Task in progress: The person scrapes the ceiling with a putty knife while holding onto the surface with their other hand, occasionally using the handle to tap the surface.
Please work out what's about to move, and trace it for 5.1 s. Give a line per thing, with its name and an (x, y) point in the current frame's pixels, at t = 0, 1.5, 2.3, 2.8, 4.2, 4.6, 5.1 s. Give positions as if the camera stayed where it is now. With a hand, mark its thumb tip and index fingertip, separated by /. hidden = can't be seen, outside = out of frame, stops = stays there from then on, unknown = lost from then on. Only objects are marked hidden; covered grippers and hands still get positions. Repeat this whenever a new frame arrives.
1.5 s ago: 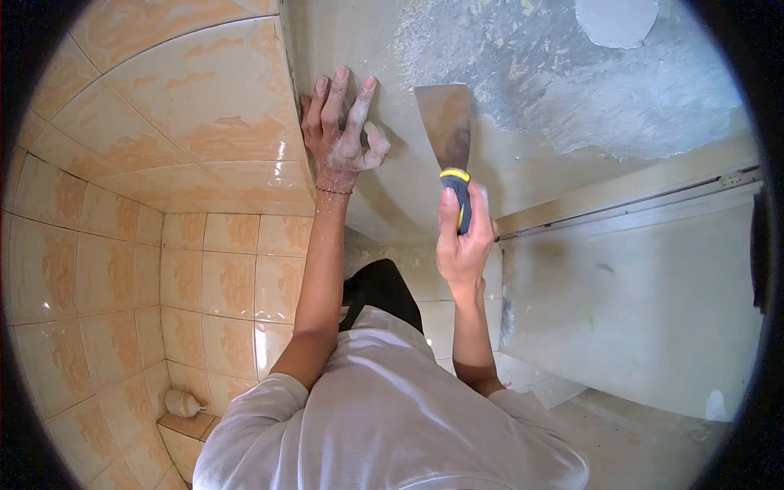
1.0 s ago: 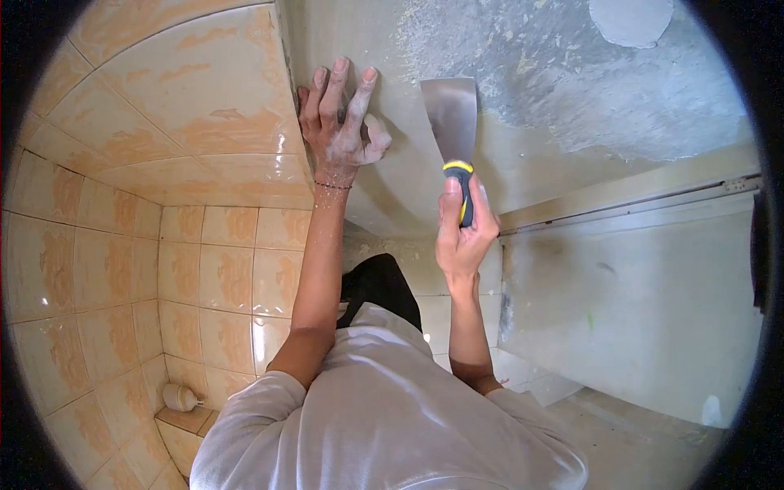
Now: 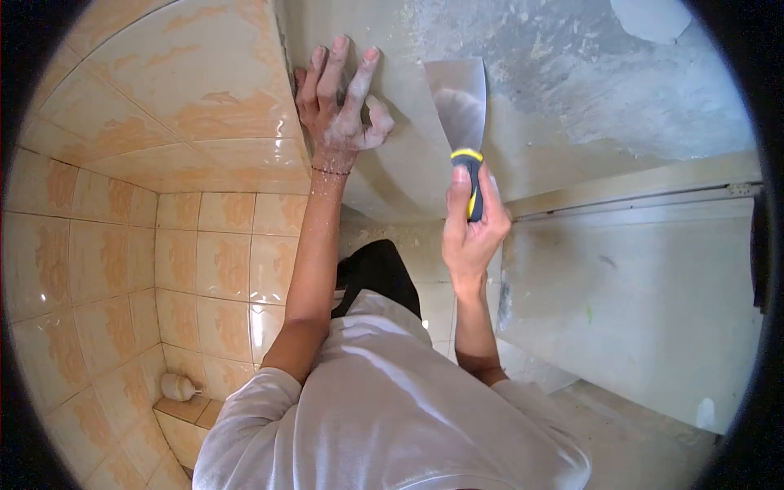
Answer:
putty knife with gray and yellow handle: (466, 143) (444, 138) (445, 135) (445, 123) (448, 136) (443, 120) (446, 130)
right hand: (461, 171)/(458, 169) (438, 165)/(431, 165) (438, 161)/(435, 161) (441, 150)/(441, 140) (444, 160)/(441, 155) (436, 149)/(434, 141) (439, 157)/(435, 153)

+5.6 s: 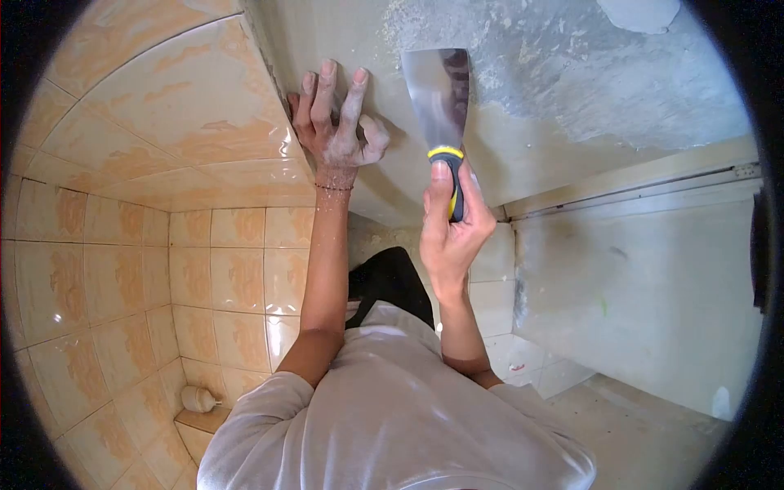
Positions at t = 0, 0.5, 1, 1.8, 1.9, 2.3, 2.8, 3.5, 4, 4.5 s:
putty knife with gray and yellow handle: (445, 141) (442, 141) (438, 144) (453, 143) (466, 116) (441, 93) (441, 110) (462, 104) (479, 91) (489, 96)
right hand: (440, 163)/(435, 159) (437, 169)/(436, 161) (429, 174)/(445, 145) (456, 173)/(464, 122) (456, 149)/(466, 95) (428, 117)/(432, 63) (423, 119)/(423, 68) (454, 129)/(455, 75) (460, 101)/(470, 44) (470, 110)/(477, 50)

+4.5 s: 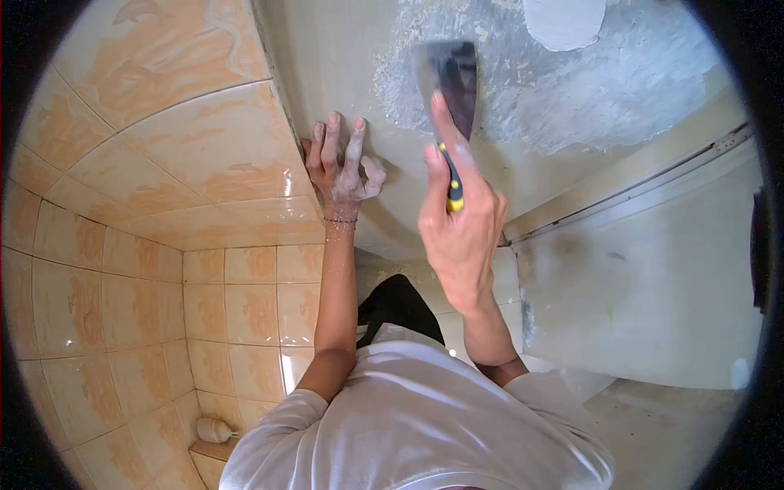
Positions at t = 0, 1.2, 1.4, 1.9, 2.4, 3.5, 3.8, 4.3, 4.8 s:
putty knife with gray and yellow handle: (451, 132) (431, 178) (477, 193) (510, 202) (500, 173) (518, 189) (520, 189) (539, 217) (526, 201)
left hand: (362, 160)/(360, 121) (363, 160)/(359, 120) (366, 162)/(360, 120) (372, 162)/(357, 119) (365, 162)/(359, 120) (380, 170)/(357, 120) (367, 162)/(363, 122) (382, 170)/(356, 119) (375, 164)/(357, 118)
right hand: (438, 145)/(438, 99) (435, 193)/(428, 152) (486, 224)/(491, 192) (563, 182)/(542, 145) (495, 133)/(505, 152) (507, 165)/(512, 172) (538, 183)/(548, 179) (529, 164)/(544, 167) (543, 171)/(537, 176)

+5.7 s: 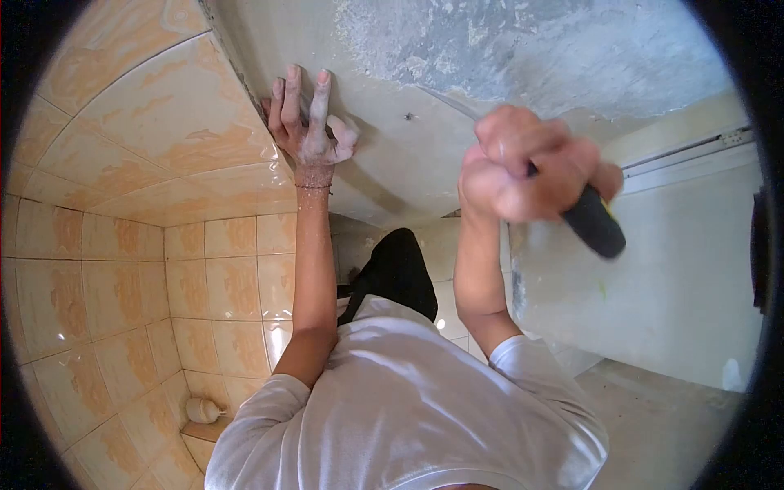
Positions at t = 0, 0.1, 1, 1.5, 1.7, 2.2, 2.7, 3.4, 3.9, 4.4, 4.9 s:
putty knife with gray and yellow handle: (545, 181) (515, 145) (509, 187) (506, 168) (506, 166) (528, 197) (538, 183) (490, 160) (505, 169) (482, 131) (462, 133)
right hand: (530, 102)/(543, 121) (526, 119)/(542, 137) (488, 152)/(488, 171) (499, 116)/(492, 136) (489, 131)/(503, 138) (498, 140)/(521, 142) (545, 144)/(558, 146) (474, 109)/(496, 117) (506, 115)/(499, 122) (503, 74)/(484, 100) (445, 100)/(454, 120)

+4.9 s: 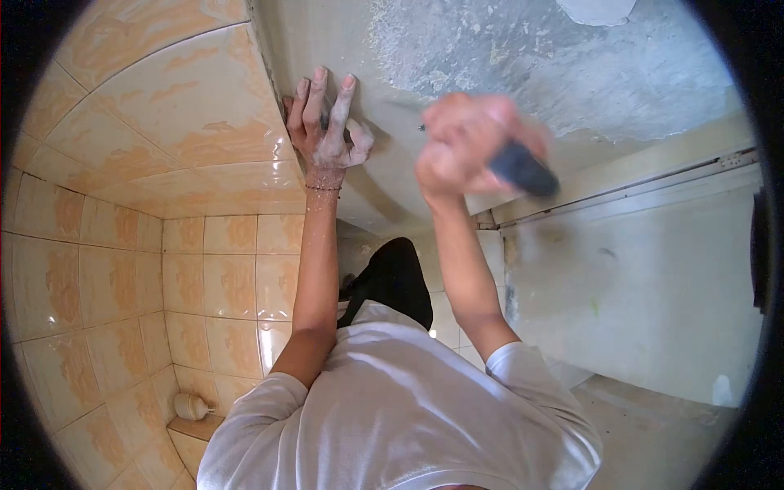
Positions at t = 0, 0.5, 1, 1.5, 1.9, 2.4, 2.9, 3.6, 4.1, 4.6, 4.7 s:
putty knife with gray and yellow handle: (488, 147) (491, 129) (569, 154) (582, 218) (580, 207) (564, 178) (567, 200) (670, 209) (675, 213) (637, 196) (624, 182)
right hand: (477, 116)/(479, 135) (502, 100)/(506, 113) (583, 122)/(577, 137) (568, 187)/(584, 207) (577, 156)/(593, 169) (572, 136)/(572, 164) (587, 169)/(579, 191) (691, 173)/(672, 199) (669, 194)/(669, 216) (627, 171)/(628, 199) (611, 153)/(614, 176)

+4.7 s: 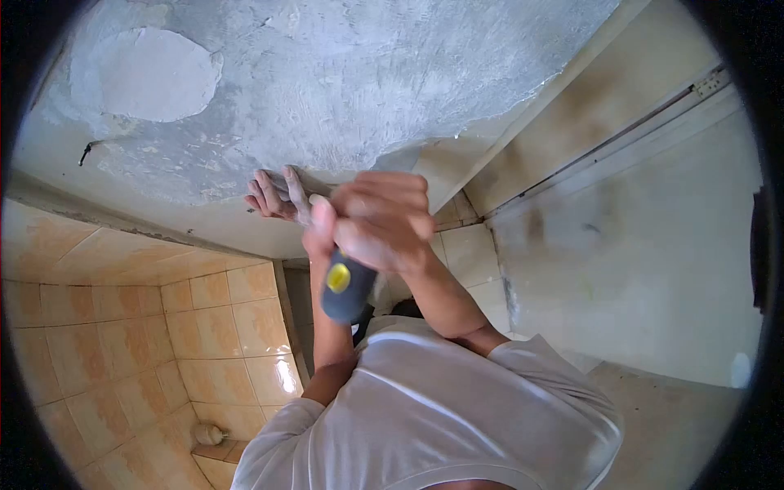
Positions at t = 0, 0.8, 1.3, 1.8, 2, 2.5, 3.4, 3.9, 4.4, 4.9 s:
putty knife with gray and yellow handle: (370, 233) (322, 243) (531, 200) (517, 207) (469, 227) (410, 246) (392, 209) (408, 211) (417, 215) (415, 204)
left hand: (330, 224)/(305, 192) (284, 138)/(265, 113) (317, 195)/(288, 160) (314, 198)/(286, 161) (324, 202)/(281, 161) (340, 211)/(296, 175) (371, 120)/(352, 80) unknown
right hand: (317, 215)/(333, 240) (268, 247)/(277, 230) (590, 242)/(582, 188) (520, 231)/(531, 213) (445, 263)/(459, 242) (357, 251)/(379, 231) (341, 220)/(343, 214) (343, 235)/(370, 219) (350, 238)/(372, 221) (344, 219)/(378, 214)

